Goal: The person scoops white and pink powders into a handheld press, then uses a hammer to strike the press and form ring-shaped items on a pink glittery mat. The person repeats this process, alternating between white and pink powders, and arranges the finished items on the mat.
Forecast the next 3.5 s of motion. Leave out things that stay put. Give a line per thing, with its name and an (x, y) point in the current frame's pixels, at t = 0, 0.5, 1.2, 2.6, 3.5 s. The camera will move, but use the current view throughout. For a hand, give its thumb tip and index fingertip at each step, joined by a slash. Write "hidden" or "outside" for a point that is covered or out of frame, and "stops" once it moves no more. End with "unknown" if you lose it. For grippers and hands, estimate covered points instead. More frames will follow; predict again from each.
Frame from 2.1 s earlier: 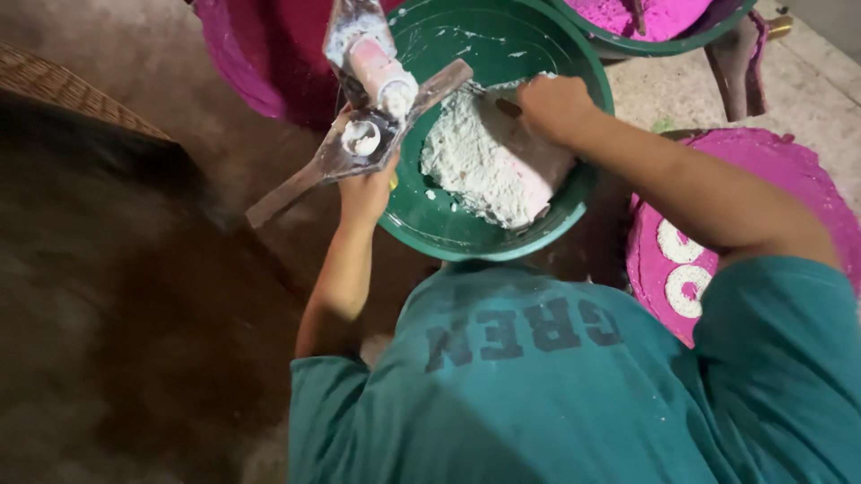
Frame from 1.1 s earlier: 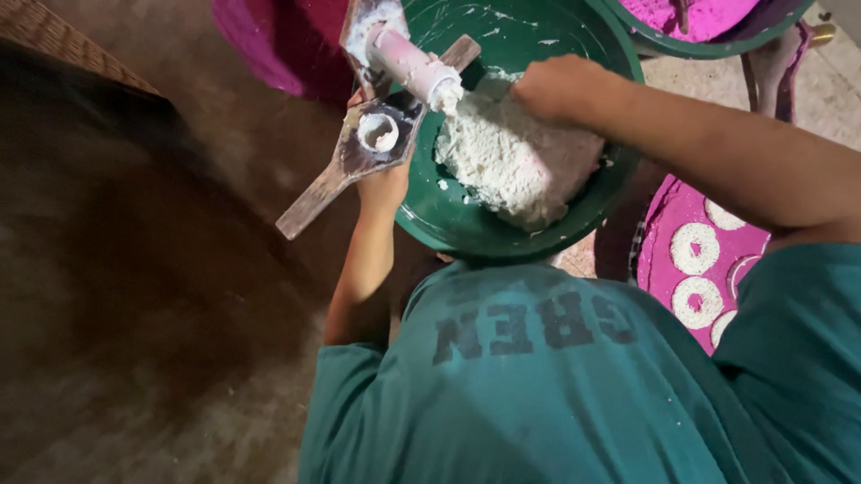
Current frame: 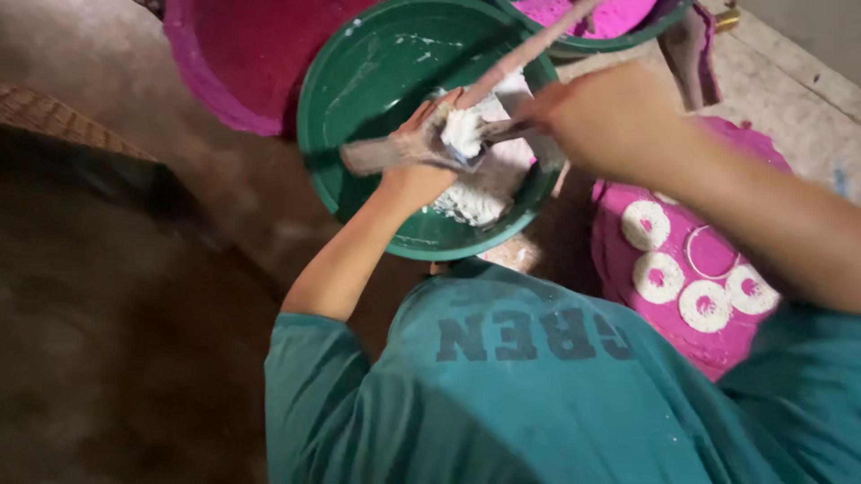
wooden press with brass nozzle, white-stained: (451, 138) (424, 122) (417, 114) (382, 73) (808, 363)
wooden-handled knife, white-stained: (509, 129) (496, 104) (525, 140) (462, 156) (486, 166)
left hand: (466, 151)/(463, 94) (437, 113)/(410, 67) (435, 104)/(397, 48) (403, 88)/(351, 31) (762, 362)/(761, 331)
right hand: (551, 136)/(528, 125) (540, 164)/(508, 108) (553, 161)/(537, 136) (501, 175)/(487, 147) outside

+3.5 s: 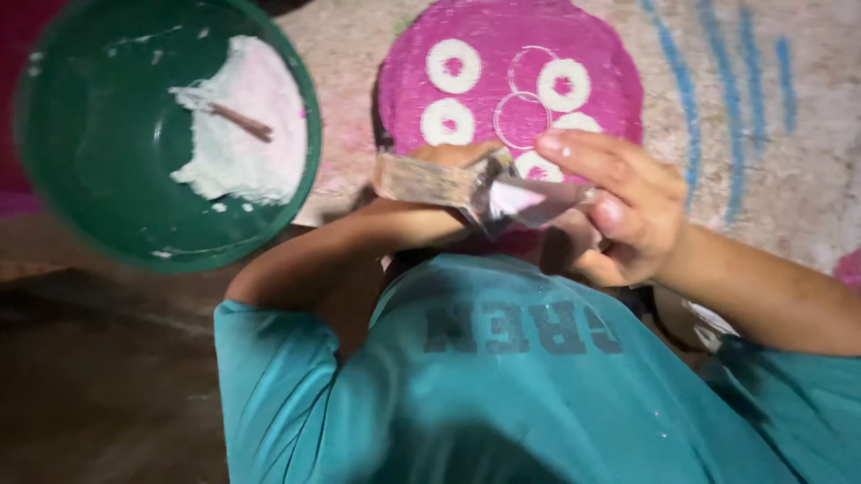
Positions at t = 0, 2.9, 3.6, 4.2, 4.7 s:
wooden press with brass nozzle, white-stained: (491, 192) (670, 64) (765, 121) (774, 157) (729, 118)
round pink mat: (511, 101) (511, 101) (511, 101) (529, 111) (551, 107)
thin plastic guide ring: (522, 120) (522, 120) (568, 112) (516, 85) (516, 85)
left hand: (496, 208)/(495, 177) (549, 50)/(547, 28) (557, 143)/(576, 67) outside (439, 145)/(418, 94)
right hand: (555, 217)/(596, 186) (711, 84)/(684, 112) (803, 186)/(732, 158) (786, 222)/(717, 198) (749, 184)/(688, 159)

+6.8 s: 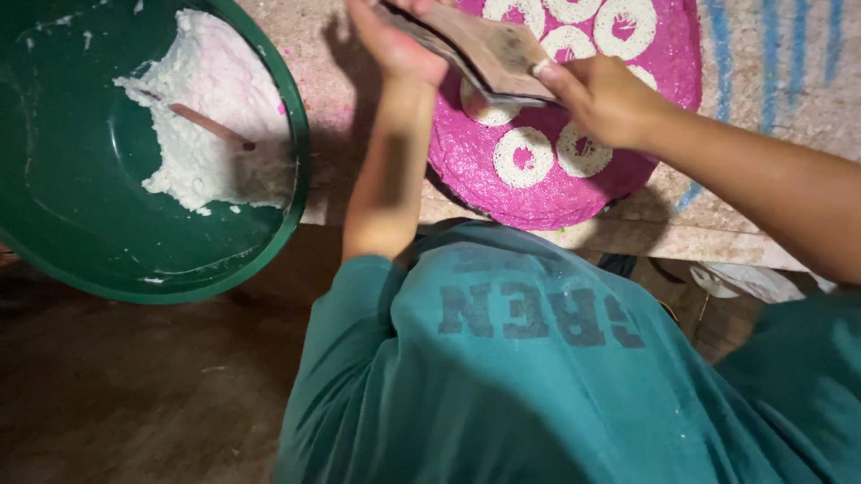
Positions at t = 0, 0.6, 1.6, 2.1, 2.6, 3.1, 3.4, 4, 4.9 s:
wooden press with brass nozzle, white-stained: (495, 56) (707, 91) (702, 78) (652, 49) stops
thin plastic guide ring: (490, 100) (476, 104) (336, 131) (351, 133) (323, 114) stops
right hand: (547, 69)/(568, 107) (754, 140)/(688, 146) (679, 128)/(723, 136) outside outside outside/(480, 48) (458, 5)/(473, 24) (455, 67)/(453, 31) (183, 39)/outside

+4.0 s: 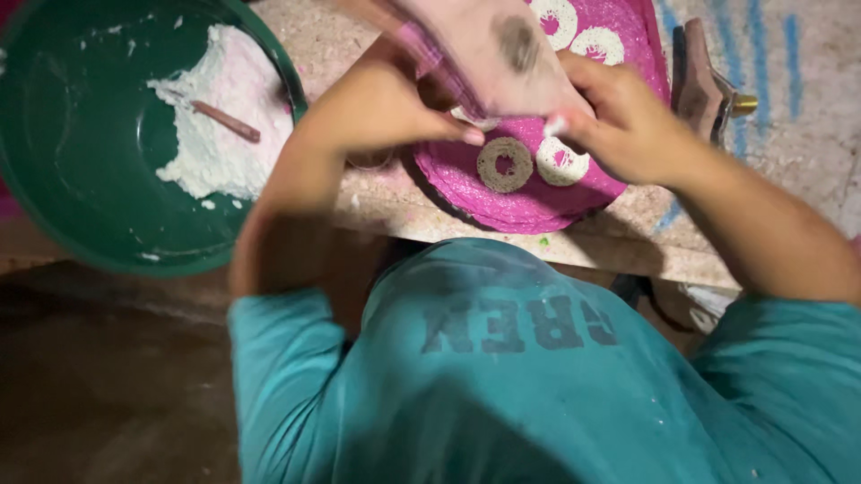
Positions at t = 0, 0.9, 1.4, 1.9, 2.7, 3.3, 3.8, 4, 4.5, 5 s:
wooden press with brass nozzle, pink-stained: (495, 56) outside outside outside outside outside outside outside outside outside
left hand: (464, 113)/(468, 73) (112, 219)/(135, 197) outside outside outside outside outside outside outside outside
right hand: (557, 134)/(546, 100) (327, 93)/(311, 56) unknown

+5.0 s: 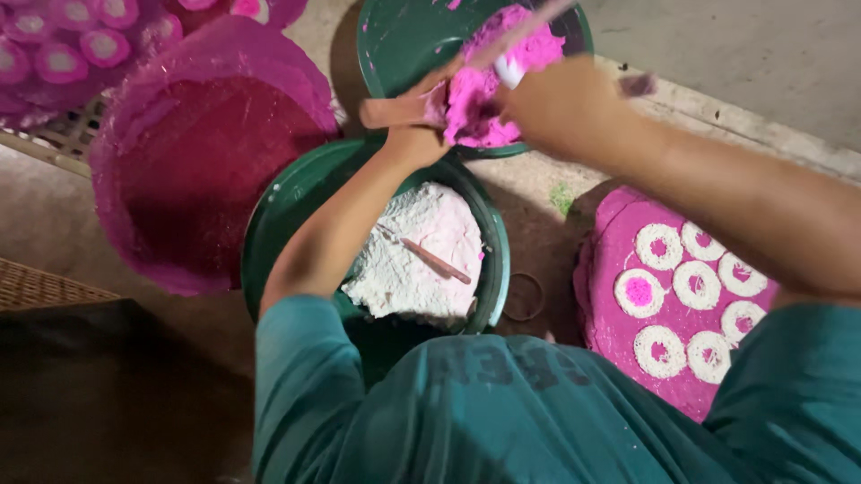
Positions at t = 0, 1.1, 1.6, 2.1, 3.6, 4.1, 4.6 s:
wooden press with brass nozzle, pink-stained: (451, 105) (405, 159) (398, 163) (394, 164) (271, 95) (298, 181) (308, 194)
wooden-handled knife, pink-stained: (518, 102) (522, 153) (526, 158) (527, 156) hidden hidden hidden
left hand: (467, 122)/(464, 74) (446, 171)/(434, 144) (444, 169)/(443, 148) (420, 159)/(409, 112) (341, 83)/(340, 90) (333, 184)/(327, 187) (343, 204)/(331, 196)
right hand: (520, 121)/(519, 107) (561, 177)/(533, 149) (574, 179)/(558, 154) (597, 189)/(582, 171) (557, 113)/(533, 87) (474, 197)/(473, 185) unknown

